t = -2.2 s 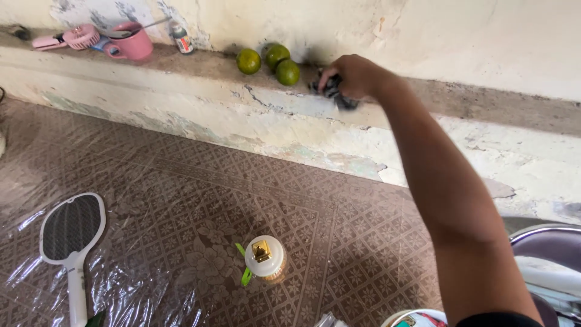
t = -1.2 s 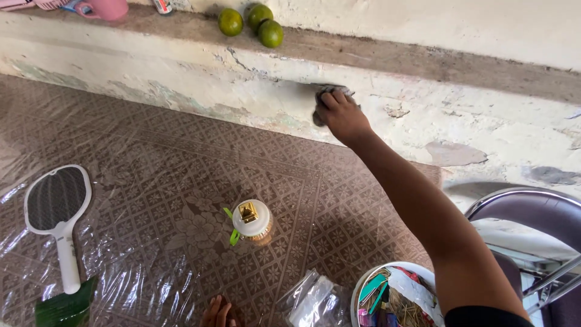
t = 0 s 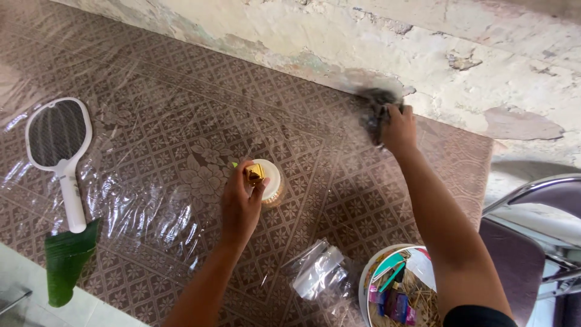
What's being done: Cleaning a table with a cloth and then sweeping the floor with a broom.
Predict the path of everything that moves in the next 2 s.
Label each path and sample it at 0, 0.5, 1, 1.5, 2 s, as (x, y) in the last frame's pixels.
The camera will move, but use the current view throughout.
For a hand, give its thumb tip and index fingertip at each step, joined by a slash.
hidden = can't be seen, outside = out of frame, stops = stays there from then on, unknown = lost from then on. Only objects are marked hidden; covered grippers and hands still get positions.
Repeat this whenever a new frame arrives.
dark checkered cloth: (378, 109) (371, 110) (333, 100) (347, 133) (349, 159)
jar with white lid and gold knob: (265, 182) (217, 153) (200, 100) stops
roll of clear plastic bags: (318, 272) (318, 272) (318, 272) (318, 272) (320, 283)
left hand: (268, 180)/(252, 163) (212, 142)/(189, 135) (192, 78)/(170, 76) (320, 247)/(307, 219) (344, 276)/(339, 247)
right hand: (386, 122)/(389, 110) (379, 120)/(380, 104) (344, 116)/(335, 102) (357, 137)/(351, 124) (352, 158)/(352, 144)

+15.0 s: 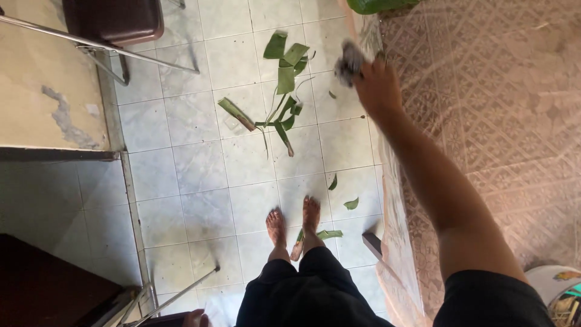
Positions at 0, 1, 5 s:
dark checkered cloth: (350, 64) (276, 93) outside
left hand: (206, 311)/(203, 306) (140, 241)/(138, 241) outside
right hand: (361, 83)/(361, 79) (304, 65)/(311, 56) outside

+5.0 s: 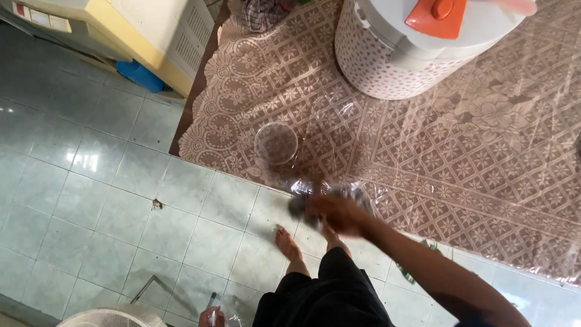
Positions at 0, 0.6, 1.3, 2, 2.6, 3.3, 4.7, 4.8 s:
dark checkered cloth: (313, 205) (310, 151) (335, 178) (291, 200) (368, 156) (368, 156) hidden hidden
roll of clear plastic bags: (222, 311) (212, 298) (250, 231) (225, 211) (314, 178) (180, 192) outside outside
left hand: (223, 306)/(223, 305) (202, 273)/(201, 269) (252, 204)/(250, 185) (228, 179)/(226, 156) (321, 146)/(317, 129) (140, 193)/(136, 172) outside outside
right hand: (321, 206)/(310, 206) (325, 149)/(312, 133) (349, 171)/(342, 156) (303, 200)/(284, 187) (358, 206)/(362, 180) (210, 192)/(218, 189) outside outside

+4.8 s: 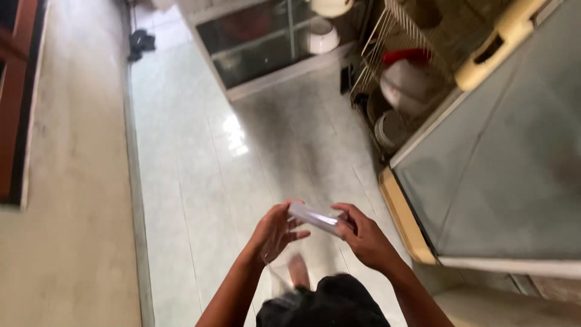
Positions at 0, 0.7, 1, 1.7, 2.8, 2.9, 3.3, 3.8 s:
roll of clear plastic bags: (315, 219) (278, 43) outside outside outside outside outside outside
left hand: (286, 206)/(298, 204) (281, 38)/(277, 49) outside outside outside outside outside outside
right hand: (340, 230)/(332, 209) (295, 42)/(286, 37) outside outside outside outside outside outside

